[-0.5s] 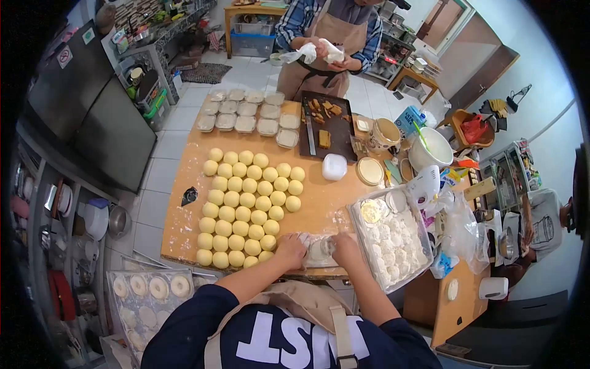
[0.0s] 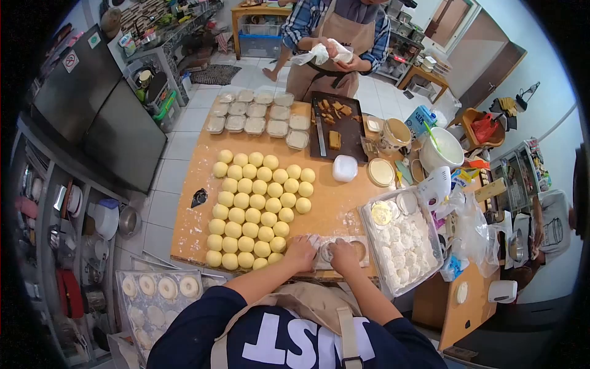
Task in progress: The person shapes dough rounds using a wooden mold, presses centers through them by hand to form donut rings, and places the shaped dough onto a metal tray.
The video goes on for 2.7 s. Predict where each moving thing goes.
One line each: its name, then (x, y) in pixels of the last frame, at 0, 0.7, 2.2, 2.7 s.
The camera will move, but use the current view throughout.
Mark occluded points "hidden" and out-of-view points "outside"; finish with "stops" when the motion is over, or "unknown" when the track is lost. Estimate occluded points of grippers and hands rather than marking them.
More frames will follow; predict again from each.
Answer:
small round floury donut cutter: (329, 251) (330, 252) (350, 209) (350, 209)

